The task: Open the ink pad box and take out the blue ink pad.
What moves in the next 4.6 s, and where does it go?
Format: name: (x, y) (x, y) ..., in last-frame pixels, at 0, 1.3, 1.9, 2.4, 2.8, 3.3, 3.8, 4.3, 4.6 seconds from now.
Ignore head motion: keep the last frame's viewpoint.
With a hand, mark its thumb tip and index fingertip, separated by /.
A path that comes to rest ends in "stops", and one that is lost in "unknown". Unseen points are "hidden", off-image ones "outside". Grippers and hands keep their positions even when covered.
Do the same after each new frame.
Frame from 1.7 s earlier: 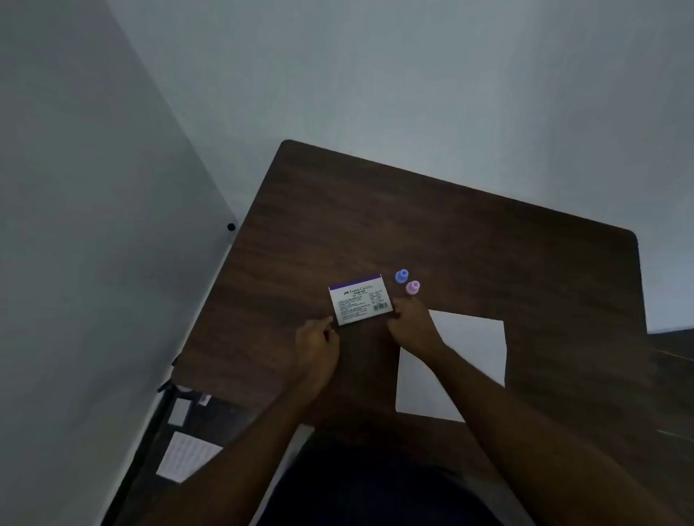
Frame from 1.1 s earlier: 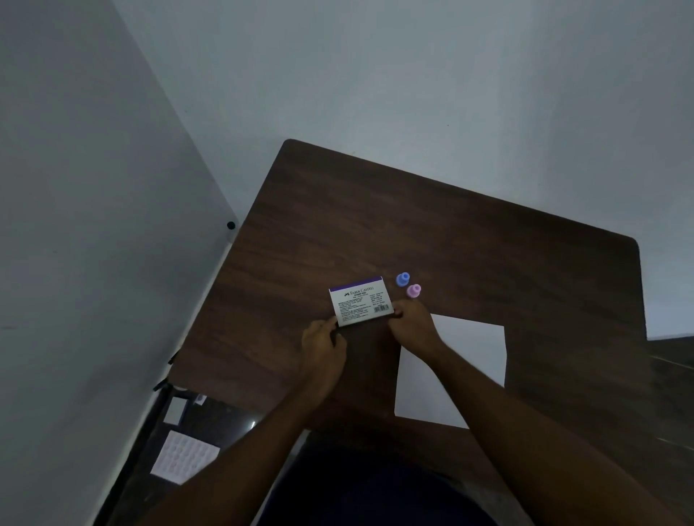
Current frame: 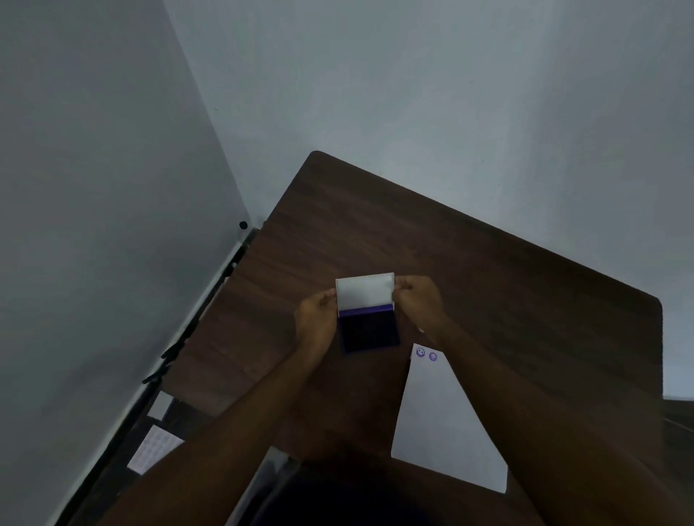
ink pad with white hinged lid: (367, 312) (367, 296) stops
small blue stamp: (416, 311) (416, 311) (414, 309) (415, 295) (409, 302) (407, 309) (406, 307) (404, 304) (398, 308)
round blue stamp cap: hidden hidden hidden hidden hidden hidden hidden (395, 303) (364, 306)
left hand: (334, 296)/(339, 290) (359, 294)/(367, 283) (378, 312)/(387, 306) (391, 302)/(393, 291) (401, 307)/(400, 289) (402, 316)/(401, 297) (404, 315)/(402, 295) (400, 314)/(397, 294) (366, 319)/(364, 297)
right hand: (395, 294)/(387, 293) (434, 288)/(435, 291) (413, 312)/(420, 317) (414, 293)/(417, 292) (414, 306)/(411, 298) (413, 310)/(406, 303) (414, 309)/(408, 299) (412, 308)/(405, 298) (408, 311)/(399, 301)

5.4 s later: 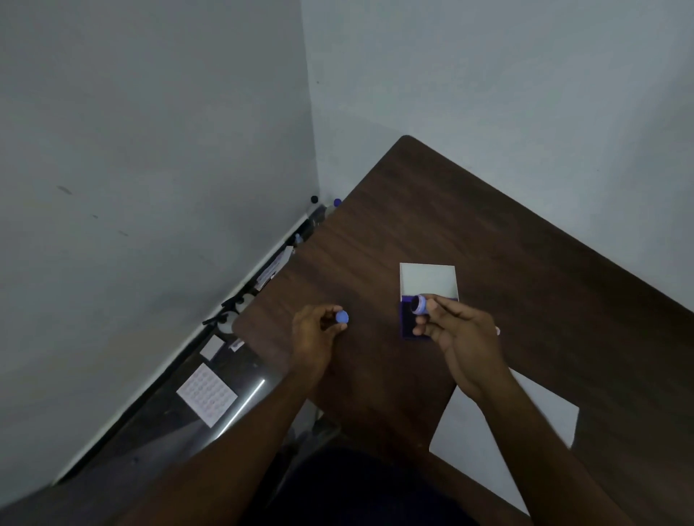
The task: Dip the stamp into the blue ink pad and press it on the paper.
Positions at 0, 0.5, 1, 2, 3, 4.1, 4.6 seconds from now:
small blue stamp: (421, 305) (434, 297) (492, 301) (473, 314) (425, 319) hidden hidden
left hand: (346, 326)/(341, 310) (363, 308)/(358, 291) (495, 320)/(483, 278) (475, 333)/(470, 302) (425, 337)/(419, 290) (426, 331)/(420, 291) (426, 331)/(420, 292)
right hand: (428, 306)/(420, 298) (443, 300)/(430, 290) (499, 305)/(479, 288) (484, 316)/(465, 309) (423, 341)/(428, 322) (420, 334)/(426, 311) (419, 333)/(424, 314)

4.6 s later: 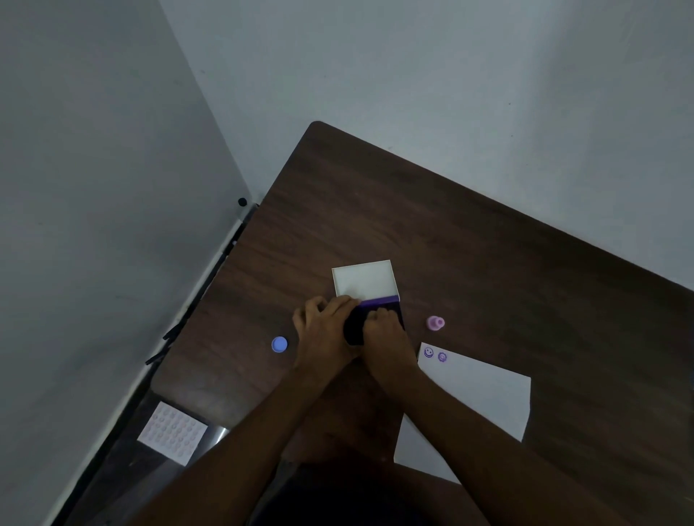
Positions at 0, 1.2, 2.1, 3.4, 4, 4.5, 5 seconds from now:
small blue stamp: hidden hidden (498, 360) (466, 366) (459, 363) (458, 362) (457, 356)
left hand: (368, 341)/(355, 299) (369, 344)/(358, 299) (471, 390)/(464, 338) (452, 380)/(444, 349) (444, 366)/(424, 347) (451, 364)/(433, 348) (451, 369)/(443, 349)
right hand: (363, 344)/(365, 319) (364, 353)/(371, 324) (500, 360)/(482, 346) (460, 371)/(468, 368) (453, 367)/(459, 366) (453, 366)/(458, 365) (449, 353)/(456, 350)

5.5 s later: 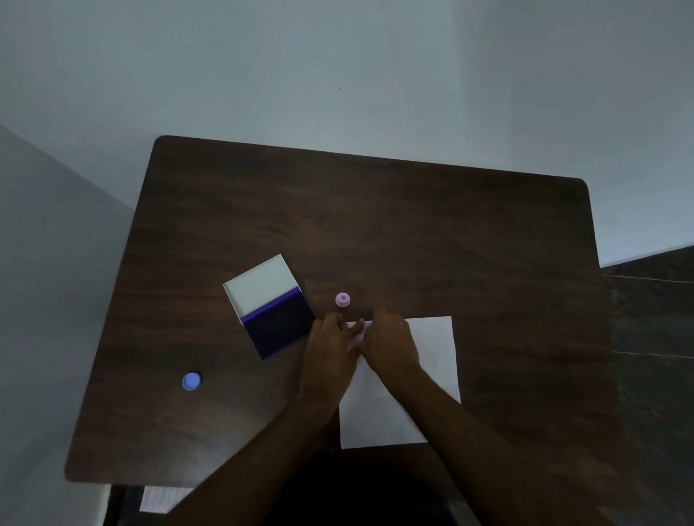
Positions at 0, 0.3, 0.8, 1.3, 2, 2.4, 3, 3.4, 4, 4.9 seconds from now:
small blue stamp: (369, 324) (368, 323) (368, 324) hidden hidden (389, 328) (374, 337) (321, 339) (232, 353) (220, 352)
round blue stamp cap: (191, 381) (191, 381) (191, 381) (191, 381) (191, 381) (191, 381) (191, 381) (191, 381) (192, 379) (207, 361)
left hand: (365, 340)/(354, 326) (363, 337)/(350, 320) (365, 340)/(348, 320) (357, 341)/(354, 325) (352, 346)/(348, 335) (366, 348)/(352, 322) (354, 347)/(347, 326) (296, 363)/(287, 343) (181, 385)/(179, 370) (196, 382)/(182, 360)
right hand: (358, 328)/(367, 321) (361, 325)/(370, 322) (361, 326)/(372, 322) (357, 326)/(366, 321) (360, 325)/(367, 322) (384, 329)/(387, 329) (377, 338)/(367, 337) (325, 341)/(314, 336) (234, 352)/(223, 351) (223, 353)/(209, 352)

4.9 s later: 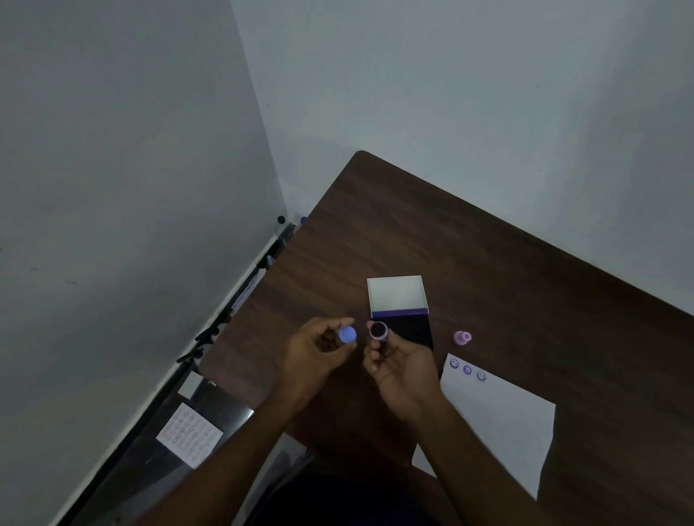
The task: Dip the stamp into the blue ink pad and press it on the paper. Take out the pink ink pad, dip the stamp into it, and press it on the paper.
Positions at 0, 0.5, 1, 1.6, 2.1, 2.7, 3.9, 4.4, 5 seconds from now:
small blue stamp: (378, 331) (371, 333) (370, 328) (374, 323) (412, 319) (488, 340) hidden (482, 338) (482, 338)
round blue stamp cap: (347, 334) (358, 334) (360, 329) (366, 324) (400, 319) hidden hidden hidden hidden
left hand: (353, 345)/(350, 323) (365, 346)/(366, 324) (367, 341)/(364, 316) (369, 338)/(365, 316) (406, 327)/(400, 304) (445, 336)/(447, 322) (438, 343)/(441, 329) (448, 331)/(446, 308) (455, 326)/(455, 311)
right hand: (383, 333)/(367, 327) (378, 333)/(364, 326) (375, 325)/(369, 323) (377, 321)/(367, 315) (418, 323)/(417, 318) (488, 341)/(492, 337) (461, 336)/(455, 340) (455, 330)/(452, 327) (464, 326)/(456, 318)

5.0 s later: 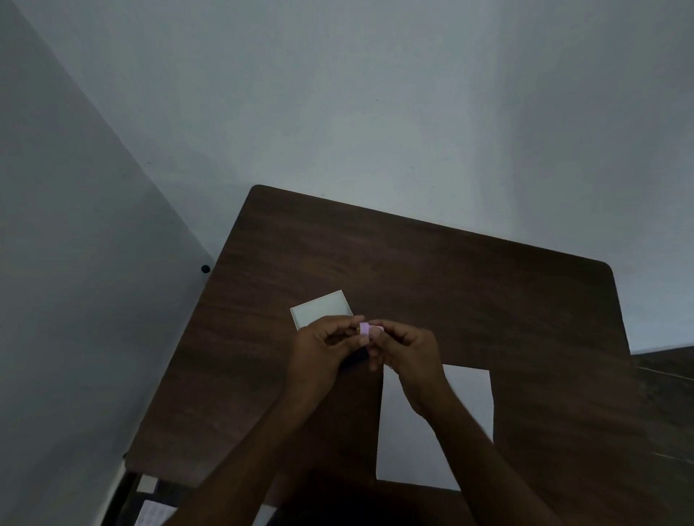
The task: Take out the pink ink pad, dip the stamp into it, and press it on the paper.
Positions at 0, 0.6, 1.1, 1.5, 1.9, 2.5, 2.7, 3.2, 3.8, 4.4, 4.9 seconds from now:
small pink stamp: (372, 330) (365, 327) (323, 331) (308, 337) (315, 325) (328, 318) (329, 318) (333, 335) (333, 350) (328, 353) hidden
round pink stamp cap: (362, 329) (338, 339) (274, 367) (260, 377) (264, 380) hidden hidden hidden (255, 379) stops
left hand: (365, 334)/(363, 318) (339, 349)/(338, 331) (277, 374)/(269, 363) (259, 378)/(252, 371) (266, 370)/(253, 363) (337, 334)/(318, 307) (335, 332)/(320, 301) (335, 354)/(318, 317) (324, 364)/(299, 332) (324, 372)/(304, 334) (326, 369)/(304, 333)
right hand: (374, 331)/(367, 325) (365, 330)/(359, 323) (330, 333)/(321, 326) (316, 336)/(303, 333) (323, 328)/(305, 322) (332, 326)/(313, 308) (332, 328)/(312, 308) (339, 334)/(325, 332) (331, 361)/(328, 353) (327, 373)/(326, 351) (327, 370)/(326, 347)

